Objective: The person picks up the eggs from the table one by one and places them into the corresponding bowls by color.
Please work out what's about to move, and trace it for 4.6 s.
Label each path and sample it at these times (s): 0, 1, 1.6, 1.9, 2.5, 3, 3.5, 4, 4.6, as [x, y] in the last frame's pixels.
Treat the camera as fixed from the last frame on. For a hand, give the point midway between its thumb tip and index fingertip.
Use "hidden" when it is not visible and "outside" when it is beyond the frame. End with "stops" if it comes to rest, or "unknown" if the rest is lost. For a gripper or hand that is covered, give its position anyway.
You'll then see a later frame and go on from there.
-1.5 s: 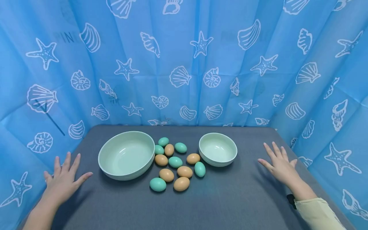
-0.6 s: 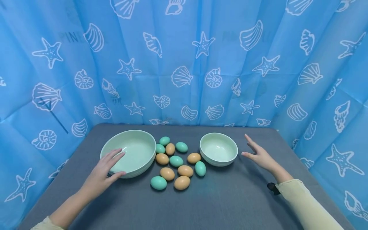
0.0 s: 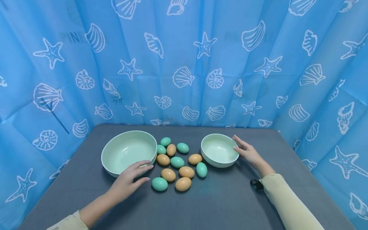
brown egg: [168, 175] [168, 175] [169, 174] [170, 174] [172, 175] [172, 174] [178, 165] [191, 156] [201, 151]
left hand: [155, 173] [174, 175] [176, 175] [178, 174] [179, 173] [179, 172] [185, 163] [197, 153] [207, 148]

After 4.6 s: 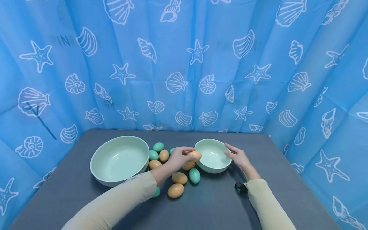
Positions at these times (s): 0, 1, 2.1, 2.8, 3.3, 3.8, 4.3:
brown egg: [194, 156] [211, 152] [216, 164] stops
left hand: [199, 153] [218, 150] [224, 163] [216, 151] [194, 147] [184, 166] [182, 179]

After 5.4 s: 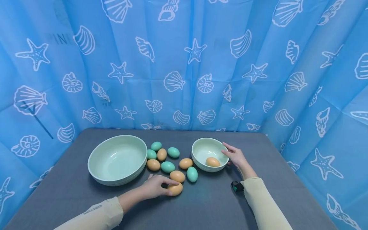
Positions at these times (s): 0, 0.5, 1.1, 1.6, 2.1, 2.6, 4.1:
brown egg: [175, 188] [175, 188] [173, 186] [173, 182] [177, 169] [185, 158] [200, 148]
left hand: [180, 189] [180, 188] [178, 187] [178, 182] [182, 168] [189, 157] [203, 145]

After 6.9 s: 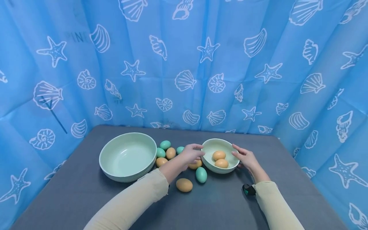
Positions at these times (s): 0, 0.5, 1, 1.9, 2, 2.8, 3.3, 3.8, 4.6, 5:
brown egg: [184, 185] [184, 185] [184, 185] [185, 185] [185, 185] [186, 182] [185, 179] [187, 175] [195, 163] [203, 158]
left hand: [208, 150] [198, 160] [190, 173] [189, 186] [189, 186] [192, 183] [191, 178] [192, 175] [200, 161] [208, 156]

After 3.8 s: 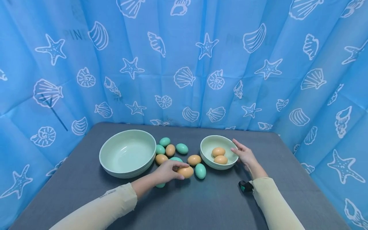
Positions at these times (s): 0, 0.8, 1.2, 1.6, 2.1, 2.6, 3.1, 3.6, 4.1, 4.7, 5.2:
brown egg: [186, 172] [194, 160] [202, 154] [207, 151] [220, 152] [223, 159] stops
left hand: [191, 172] [199, 158] [207, 152] [213, 149] [225, 152] [229, 158] [229, 159] [228, 160] [225, 154] [203, 154] [198, 156]

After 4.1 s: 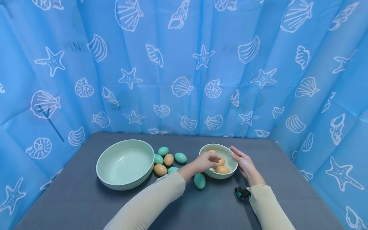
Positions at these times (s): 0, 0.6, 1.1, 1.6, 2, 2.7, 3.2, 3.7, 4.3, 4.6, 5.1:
brown egg: [194, 169] [194, 169] [194, 169] [194, 169] [194, 169] [195, 170] [192, 164] [190, 157] [194, 154] [198, 154] [205, 154]
left hand: [224, 162] [202, 162] [197, 164] [197, 167] [198, 169] [199, 170] [198, 164] [195, 156] [199, 151] [203, 151] [210, 152]

